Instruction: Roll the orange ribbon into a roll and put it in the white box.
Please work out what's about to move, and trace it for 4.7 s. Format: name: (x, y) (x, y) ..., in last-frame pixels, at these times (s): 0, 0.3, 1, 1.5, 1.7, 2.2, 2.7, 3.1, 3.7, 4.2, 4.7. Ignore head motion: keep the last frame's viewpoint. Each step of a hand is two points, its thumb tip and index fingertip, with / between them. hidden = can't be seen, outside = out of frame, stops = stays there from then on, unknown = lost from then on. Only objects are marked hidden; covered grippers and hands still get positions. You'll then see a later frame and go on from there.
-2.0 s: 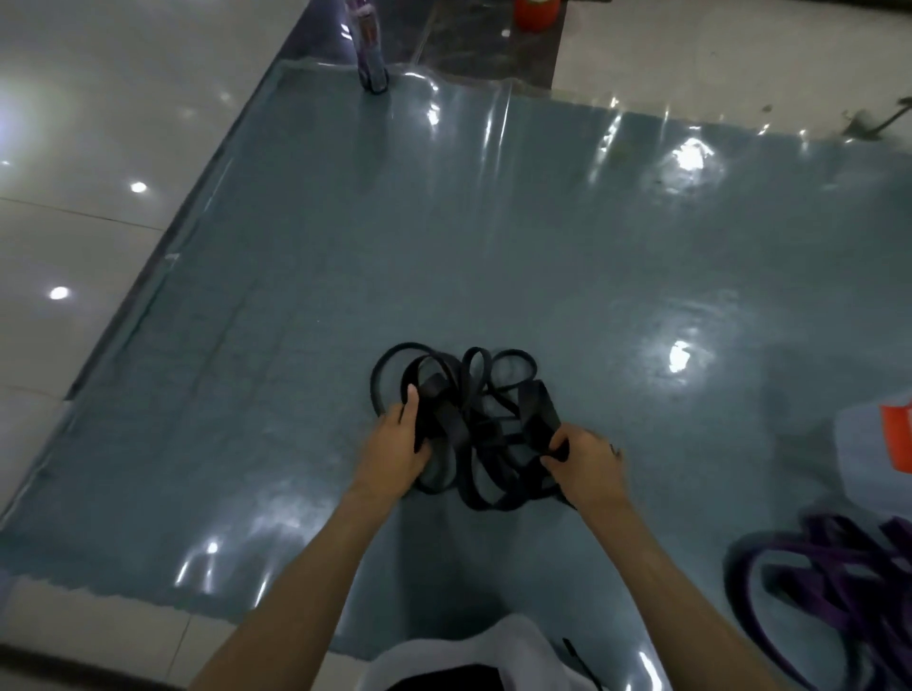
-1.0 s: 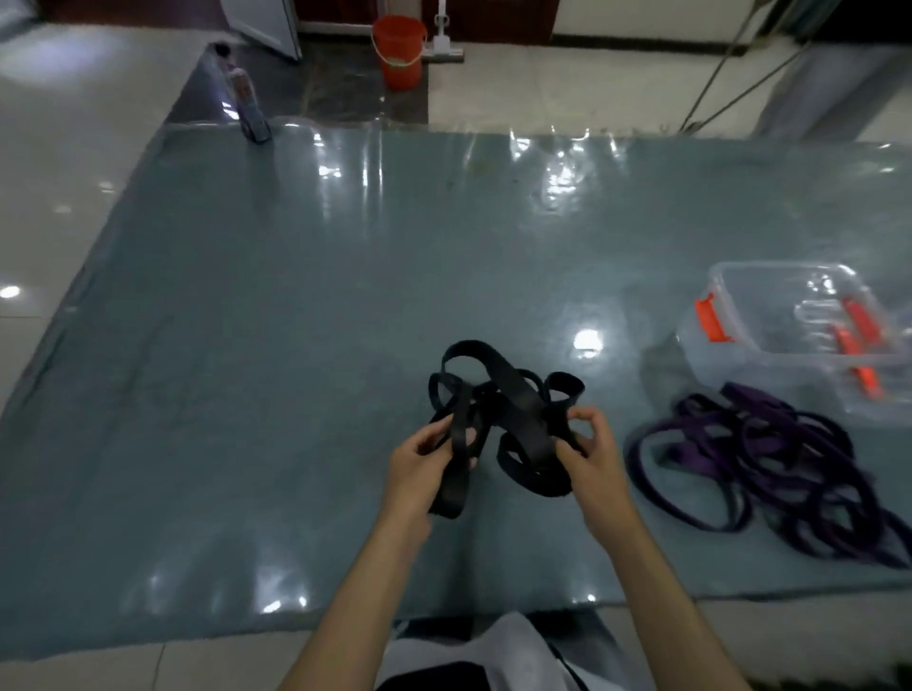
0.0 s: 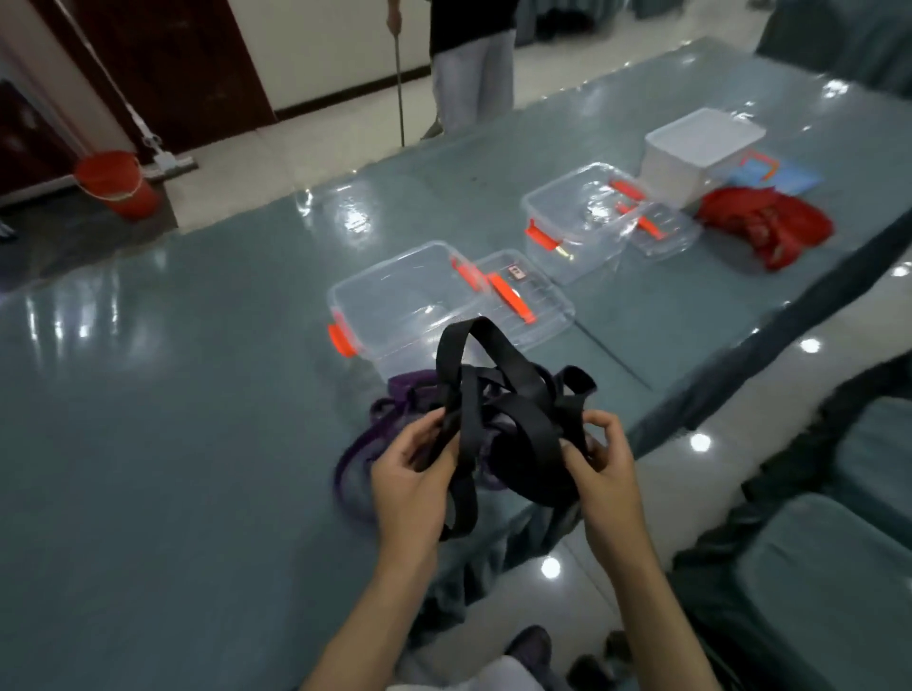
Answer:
black ribbon bundle: (506, 420) (622, 384) (682, 259) (685, 252) (667, 273) (659, 305) (687, 274) (686, 270) (696, 266) stops
orange ribbon: (765, 222) (765, 222) (765, 222) (765, 222) (765, 222) (765, 222) (765, 222) (761, 219) (738, 237) (745, 224) (739, 203)
left hand: (463, 435)/(451, 408) (585, 393)/(576, 361) (655, 272)/(648, 249) (676, 267)/(664, 249) (666, 283)/(652, 267) (668, 315)/(638, 308) (701, 257)/(691, 252) (742, 234)/(731, 234) (797, 250)/(758, 239) (789, 209)/(786, 195) (797, 106)/(781, 101)
right hand: (560, 441)/(569, 426) (673, 421)/(681, 408) (722, 284)/(729, 268) (724, 266)/(731, 250) (709, 283)/(712, 266) (714, 296)/(705, 288) (739, 256)/(735, 254) (790, 222)/(781, 215) (802, 198)/(783, 179) (784, 197)/(787, 183) (786, 185)/(782, 184)

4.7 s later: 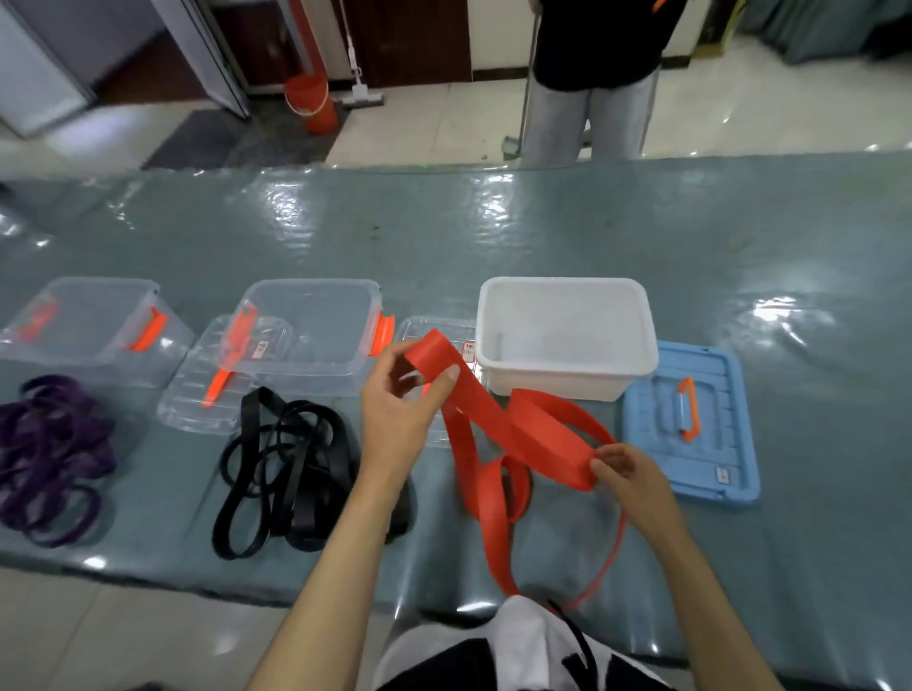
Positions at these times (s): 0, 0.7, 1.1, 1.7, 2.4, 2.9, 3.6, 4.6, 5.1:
orange ribbon: (516, 442) (552, 457) (540, 431) (535, 442) (550, 465) (552, 465) (544, 464) (546, 460) (541, 449)
left hand: (454, 370)/(430, 348) (569, 427)/(573, 381) (560, 388)/(541, 343) (542, 409)/(541, 362) (545, 433)/(542, 399) (603, 437)/(580, 387) (575, 449)/(581, 381) (583, 426)/(567, 392) (569, 410)/(568, 370)
right hand: (592, 468)/(595, 461) (567, 381)/(578, 369) (544, 365)/(556, 338) (551, 394)/(561, 360) (596, 415)/(620, 415) (603, 416)/(611, 412) (587, 410)/(598, 405) (596, 403)/(585, 404) (579, 388)/(555, 404)

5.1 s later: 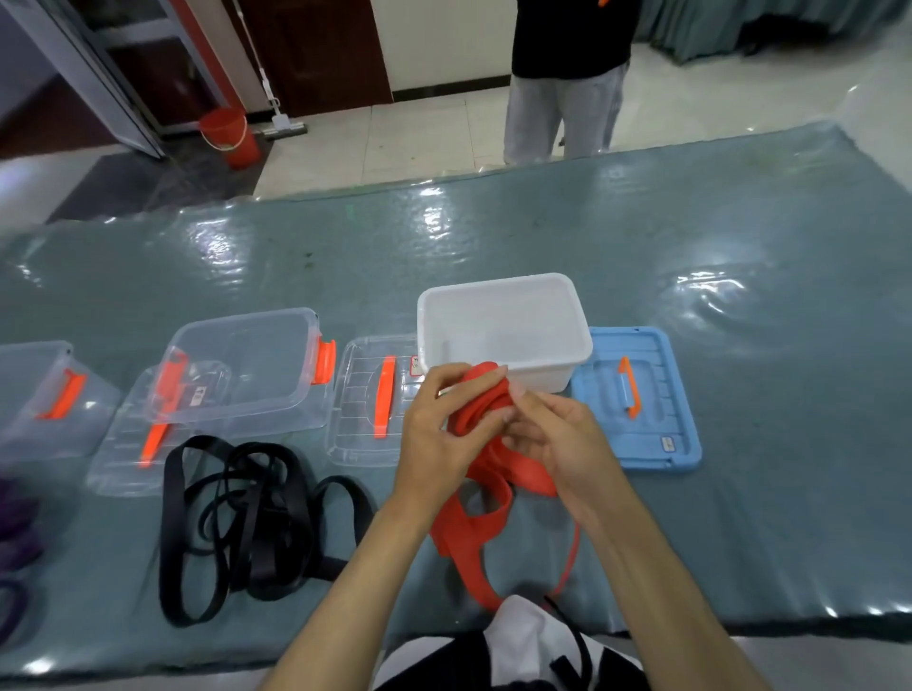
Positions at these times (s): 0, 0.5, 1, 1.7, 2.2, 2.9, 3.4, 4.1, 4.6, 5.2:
orange ribbon: (493, 449) (499, 434) (511, 398) (520, 414) (538, 428) (534, 430) (542, 405) (526, 389) (519, 389) (533, 393)
left hand: (506, 407)/(499, 368) (481, 365)/(494, 331) (507, 341)/(492, 321) (509, 352)/(497, 336) (539, 392)/(529, 367) (518, 397)/(509, 344) (545, 385)/(526, 345) (533, 362)/(507, 322) (542, 375)/(516, 337) (554, 378)/(523, 342)
right hand: (511, 383)/(490, 402) (493, 370)/(493, 336) (524, 341)/(522, 328) (521, 365)/(533, 338) (561, 392)/(565, 373) (543, 389)/(547, 359) (568, 359)/(565, 332) (548, 345)/(558, 336) (554, 352)/(551, 333) (562, 359)/(571, 343)

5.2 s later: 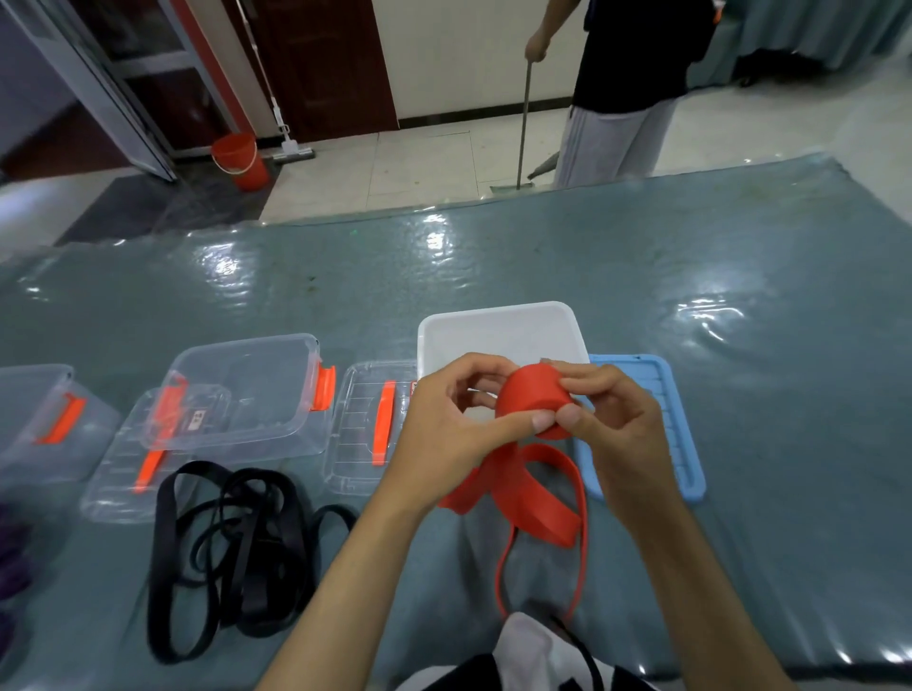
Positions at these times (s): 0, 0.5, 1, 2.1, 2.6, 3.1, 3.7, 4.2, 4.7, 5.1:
orange ribbon: (530, 433) (545, 427) (544, 411) (551, 415) (538, 424) (542, 435) (547, 438) (534, 420) (504, 377) (492, 377)
left hand: (551, 418)/(521, 379) (550, 406)/(521, 341) (545, 396)/(534, 351) (543, 418)/(534, 372) (531, 421)/(512, 381) (536, 431)/(525, 387) (534, 439)/(525, 386) (520, 415)/(509, 368) (491, 378)/(475, 334) (478, 385)/(461, 331)
right hand: (559, 399)/(568, 383) (585, 373)/(579, 352) (574, 382)/(591, 359) (586, 408)/(598, 362) (570, 415)/(578, 375) (576, 413)/(582, 375) (572, 427)/(595, 404) (562, 407)/(579, 386) (523, 372)/(549, 354) (511, 359)/(532, 334)

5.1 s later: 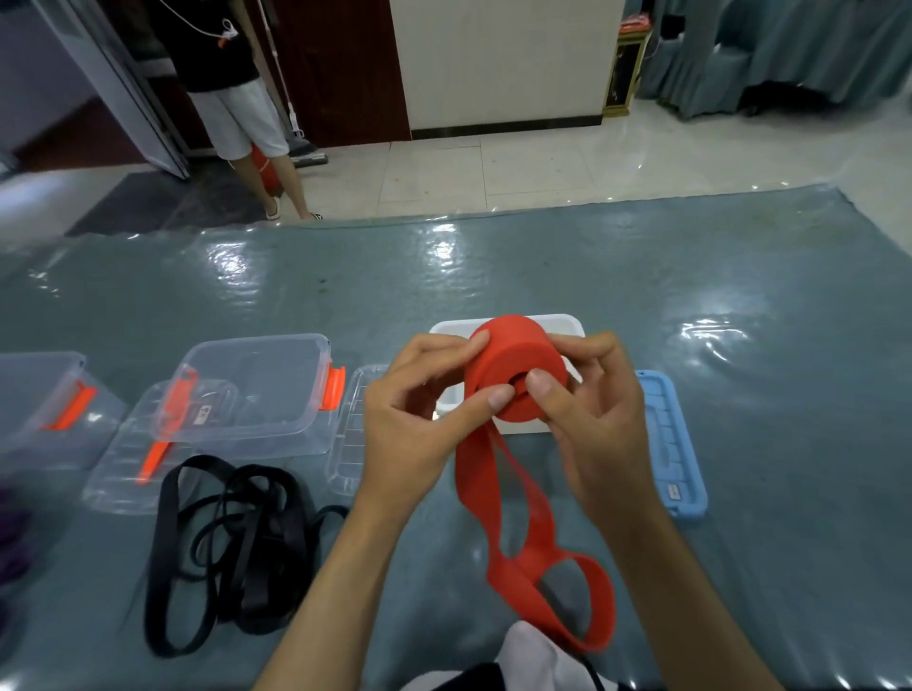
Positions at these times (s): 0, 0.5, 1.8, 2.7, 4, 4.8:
orange ribbon: (514, 380) (527, 397) (518, 419) (547, 331) (481, 362) (494, 327)
left hand: (500, 387)/(484, 334) (514, 396)/(469, 334) (506, 426)/(472, 372) (507, 335)/(492, 262) (466, 350)/(424, 285) (468, 354)/(449, 292)
right hand: (535, 363)/(554, 341) (539, 385)/(548, 335) (536, 425)/(547, 346) (561, 334)/(605, 254) (510, 337)/(511, 294) (496, 302)/(519, 241)

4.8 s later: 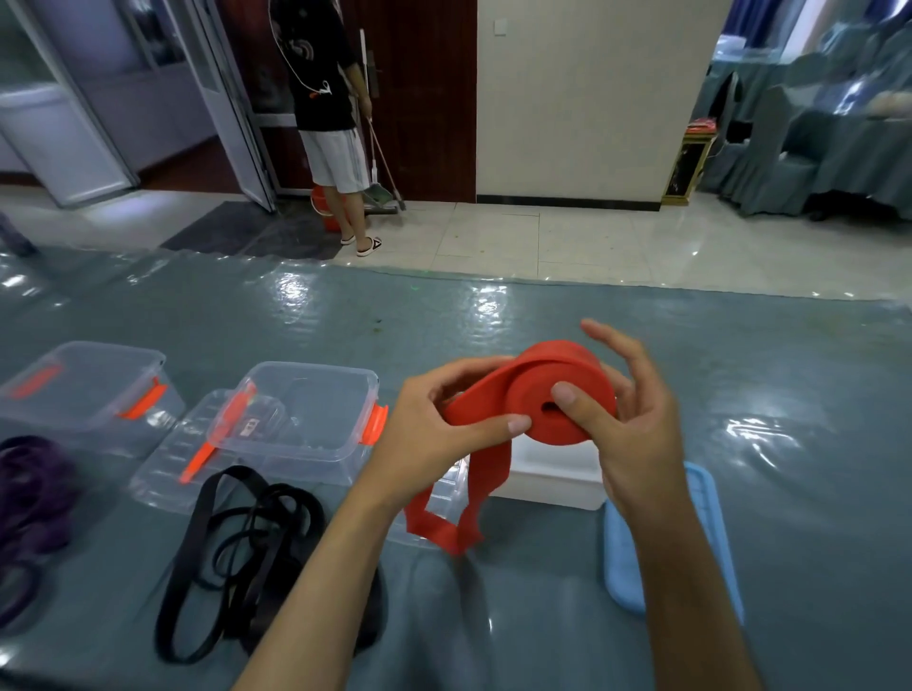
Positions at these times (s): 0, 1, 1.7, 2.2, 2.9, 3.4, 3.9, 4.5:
orange ribbon: (551, 398) (599, 443) (670, 449) (677, 427) (629, 412) (586, 429) (574, 436) (570, 446)
left hand: (523, 417)/(512, 358) (430, 564)/(441, 538) (423, 551)/(433, 539) (419, 537)/(407, 533) (392, 523)/(383, 526) (481, 435)/(489, 432) (557, 444)/(546, 400) (566, 439)/(538, 369)
right hand: (560, 377)/(585, 326) (634, 448)/(657, 393) (715, 449)/(739, 403) (718, 420)/(742, 380) (652, 399)/(671, 355) (578, 421)/(607, 367) (611, 413)/(600, 371) (619, 424)/(597, 390)

